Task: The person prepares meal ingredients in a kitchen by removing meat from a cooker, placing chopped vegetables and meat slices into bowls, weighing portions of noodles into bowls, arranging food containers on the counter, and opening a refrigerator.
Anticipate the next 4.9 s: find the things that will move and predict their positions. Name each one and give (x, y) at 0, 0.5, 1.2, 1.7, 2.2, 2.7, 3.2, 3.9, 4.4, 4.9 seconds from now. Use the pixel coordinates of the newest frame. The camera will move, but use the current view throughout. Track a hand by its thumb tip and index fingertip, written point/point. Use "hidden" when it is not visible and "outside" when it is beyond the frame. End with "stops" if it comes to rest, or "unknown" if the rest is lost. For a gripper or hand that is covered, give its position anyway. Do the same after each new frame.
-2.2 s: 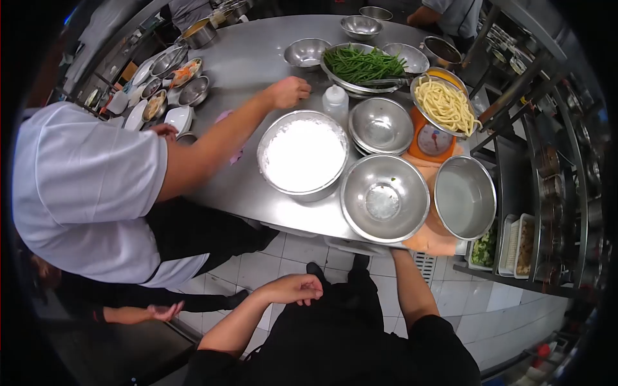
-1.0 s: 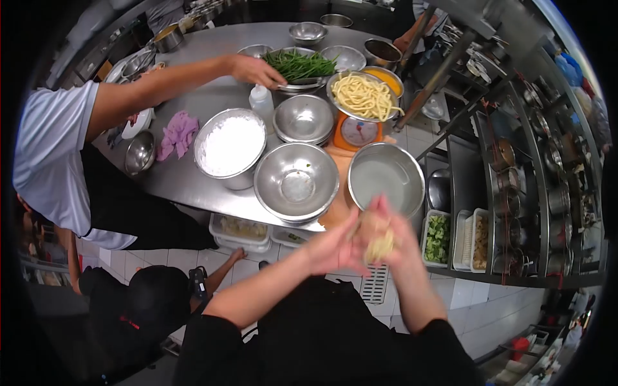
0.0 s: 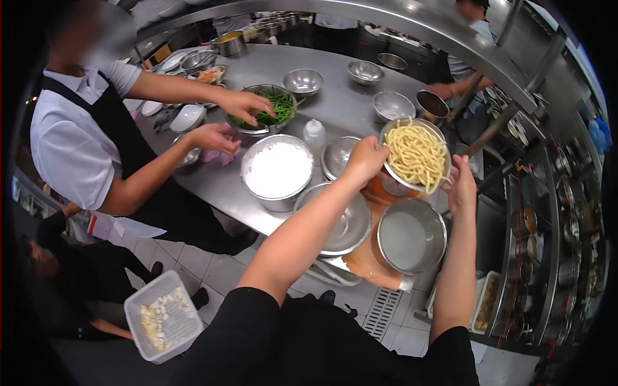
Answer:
steel bowl of noodles: (415, 154) (339, 173) (260, 47) (253, 81) (238, 75) (238, 75) hidden hidden hidden hidden
small steel bowl: (302, 82) (302, 82) (302, 82) (302, 82) (306, 73) (230, 174) (262, 275) (314, 282) stops
white plastic basket of noodles: hidden hidden hidden hidden hidden hidden (310, 261) (322, 246) (310, 255) (310, 255)
left hand: (386, 147)/(381, 152) (239, 200)/(256, 207) (204, 290)/(205, 294) (215, 304)/(217, 310) (205, 270)/(205, 274) (176, 234)/(191, 233) (250, 278)/(242, 264) (297, 289)/(290, 277) stops
right hand: (461, 156)/(451, 154) (379, 168)/(375, 166) (277, 47)/(275, 49) (261, 76)/(259, 78) (292, 81)/(293, 82) (223, 213)/(219, 210) (296, 279)/(299, 269) (351, 233)/(354, 224) (357, 225)/(365, 216) (347, 256)/(351, 245)

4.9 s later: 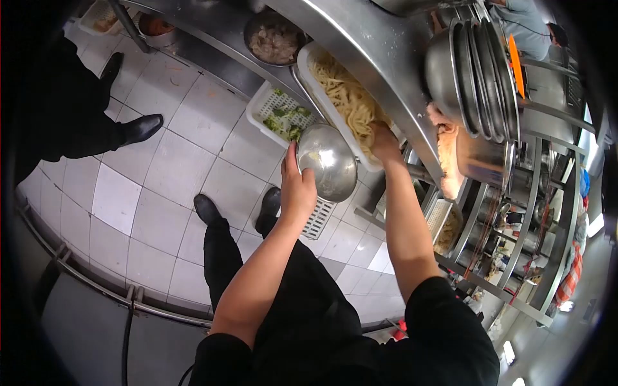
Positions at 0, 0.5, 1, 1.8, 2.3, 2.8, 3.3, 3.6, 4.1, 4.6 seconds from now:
small steel bowl: (326, 163) (327, 161) (328, 164) (330, 167) (332, 169) (345, 184) (358, 185) (360, 193) (383, 191) (368, 174)
white plastic basket of noodles: (346, 101) (346, 101) (346, 101) (346, 101) (346, 101) (346, 101) (346, 101) (346, 101) (346, 101) (353, 119)
large bunch of noodles: hidden hidden hidden hidden hidden hidden (454, 197) (466, 181) (509, 200) (404, 166)
left hand: (306, 167)/(292, 142) (306, 163)/(292, 139) (310, 165)/(296, 143) (314, 167)/(302, 146) (310, 172)/(296, 149) (323, 175)/(308, 155) (346, 166)/(327, 152) (343, 173)/(326, 159) (369, 167)/(350, 153) (357, 136)/(348, 127)
right hand: (368, 126)/(377, 112) (364, 95)/(380, 80) (388, 96)/(404, 89) (383, 118)/(392, 108) (372, 106)/(384, 95) (406, 117)/(404, 105) (469, 204)/(480, 191) (487, 178)/(495, 175) (520, 216)/(528, 204) (390, 196)/(393, 174)

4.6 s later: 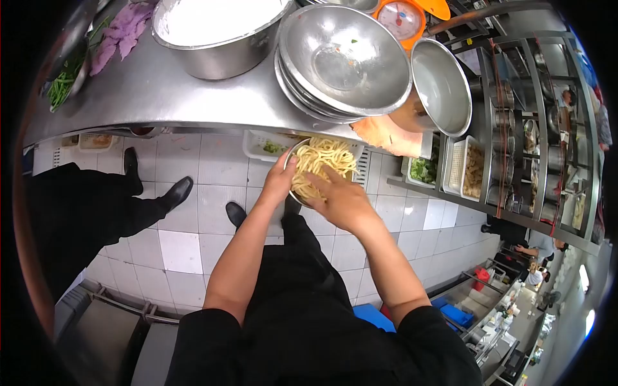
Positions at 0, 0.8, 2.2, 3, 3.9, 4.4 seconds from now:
small steel bowl: (320, 174) hidden hidden (325, 221) outside outside
white plastic basket of noodles: (301, 139) (318, 147) (310, 147) (310, 147) (310, 147) hidden
large bunch of noodles: (323, 166) hidden hidden (322, 221) outside outside
left hand: (294, 155)/(293, 146) (263, 107)/(255, 98) (290, 108)/(286, 95) (281, 219)/(289, 219) outside outside
right hand: (316, 193)/(320, 174) (363, 96)/(350, 96) (325, 104)/(329, 102) (367, 228)/(370, 235) (486, 11)/(480, 14) (476, 4)/(475, 18)

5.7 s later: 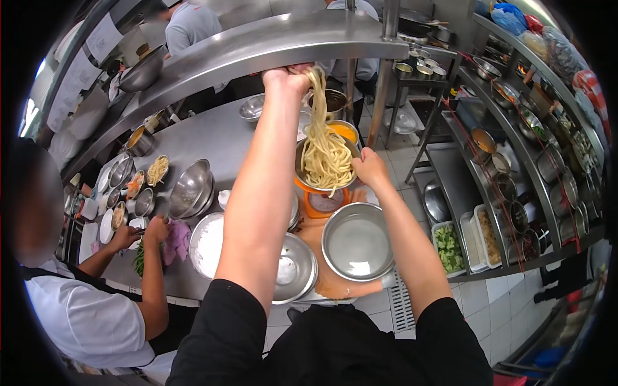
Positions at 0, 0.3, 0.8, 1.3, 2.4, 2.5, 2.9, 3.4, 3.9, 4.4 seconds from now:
handful of noodle strands: (316, 95) (315, 108) (298, 114) (256, 109) (251, 116) (246, 115) (264, 118) (261, 193) (223, 324) (303, 320)
left hand: (279, 41)/(287, 42) (301, 75)/(308, 80) (292, 96)/(300, 99) (242, 90)/(253, 90) (223, 84)/(236, 92) (216, 83)/(229, 90) (250, 81)/(265, 89) (239, 152)/(266, 161) (213, 311)/(223, 305) (286, 292)/(292, 289)
right hand: (356, 156)/(361, 158) (354, 154)/(361, 159) (315, 121)/(317, 115) (287, 100)/(288, 103) (299, 133)/(297, 136) (296, 117)/(294, 121) (264, 79)/(258, 69) (259, 166)/(252, 152) (240, 331)/(229, 320) (332, 305)/(334, 301)

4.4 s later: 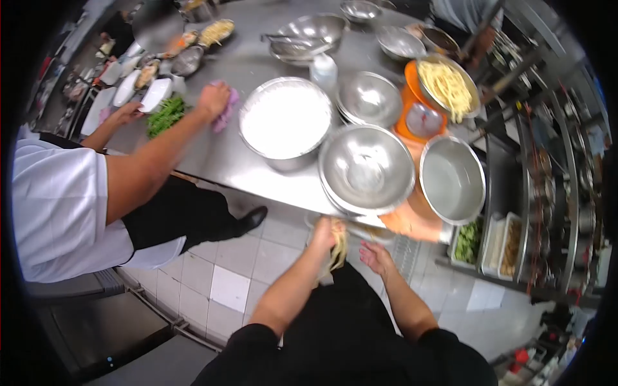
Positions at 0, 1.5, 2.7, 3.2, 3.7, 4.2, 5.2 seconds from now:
small steel bowl: (448, 87) (373, 120) (218, 97) stops
large bunch of noodles: (446, 87) (370, 121) (219, 97) stops
left hand: (329, 205)/(337, 204) (220, 281)/(221, 278) (200, 190)/(199, 185) (141, 171)/(142, 177) (165, 223)/(166, 223) (99, 28)/(103, 27) unknown
right hand: (369, 240)/(369, 236) (402, 124)/(393, 109) (161, 98)/(162, 102) (208, 40)/(211, 42) (124, 39)/(128, 39) unknown

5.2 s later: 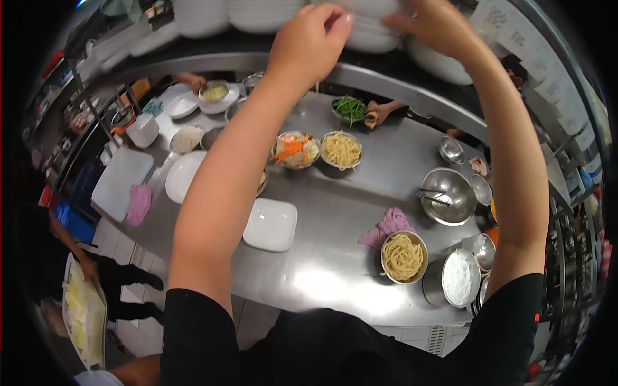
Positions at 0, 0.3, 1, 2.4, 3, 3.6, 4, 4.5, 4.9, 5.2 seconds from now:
small steel bowl: (404, 257) (404, 257) (404, 257) (404, 257) (404, 257) (404, 257) (404, 257) (394, 247) (333, 182) (333, 182)
large bunch of noodles: (403, 257) (403, 257) (403, 257) (403, 257) (403, 257) (403, 257) (403, 257) (392, 246) (330, 181) (330, 181)
white square dish: (372, 12) (377, 35) (281, 312) (237, 217) (384, 153) (377, 141) stops
white square dish: (372, 21) (377, 48) (282, 317) (204, 209) (277, 122) (309, 120) (323, 119) stops
left hand: (348, 19)/(340, 11) outside/(334, 22) (274, 337)/(269, 322) (193, 194)/(202, 196) (262, 113)/(269, 121) (304, 111)/(305, 113) (311, 118)/(305, 112) (202, 146)/(211, 143) (173, 193)/(181, 194) (174, 207)/(180, 209)
right hand: (395, 19)/(400, 1) (416, 53)/(412, 25) (291, 284)/(293, 279) (260, 219)/(262, 209) (387, 169)/(387, 169) (382, 156)/(380, 158) (364, 232)/(356, 231) (392, 268)/(389, 271) (345, 204)/(342, 207) (270, 194)/(274, 191)

